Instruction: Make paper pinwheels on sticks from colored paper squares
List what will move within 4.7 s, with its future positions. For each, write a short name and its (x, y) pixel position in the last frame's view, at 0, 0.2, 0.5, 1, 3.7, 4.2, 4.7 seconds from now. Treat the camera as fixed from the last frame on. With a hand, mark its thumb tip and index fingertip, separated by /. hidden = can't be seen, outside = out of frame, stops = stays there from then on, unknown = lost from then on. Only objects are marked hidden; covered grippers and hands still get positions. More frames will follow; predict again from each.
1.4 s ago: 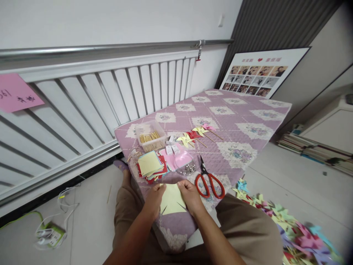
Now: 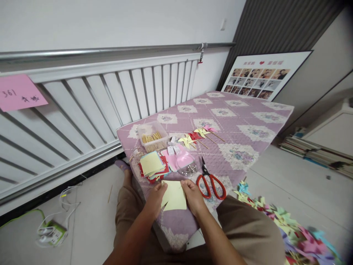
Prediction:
pale yellow paper square with diagonal slits: (174, 196) (175, 191) (175, 186) (168, 182) (174, 186) stops
red-handled scissors: (208, 180) (208, 180) (208, 180) (208, 180) hidden (189, 234) (188, 233)
left hand: (168, 184)/(170, 185) (166, 184)/(171, 185) (171, 194)/(172, 188) (166, 180)/(167, 177) (170, 184)/(171, 186) stops
right hand: (181, 181)/(183, 188) (185, 179)/(184, 186) (188, 177)/(187, 183) (185, 184)/(184, 183) unknown

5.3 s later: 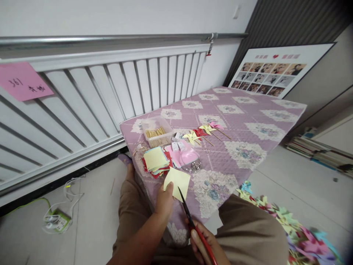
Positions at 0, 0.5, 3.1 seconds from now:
pale yellow paper square with diagonal slits: (177, 183) (177, 183) (189, 197)
red-handled scissors: (194, 227) (195, 228) (209, 204)
left hand: (174, 181)/(173, 178) (174, 181)/(174, 179) (180, 192)/(190, 188)
right hand: (194, 233)/(186, 223) (195, 232)/(188, 225) (195, 202)/(195, 190)

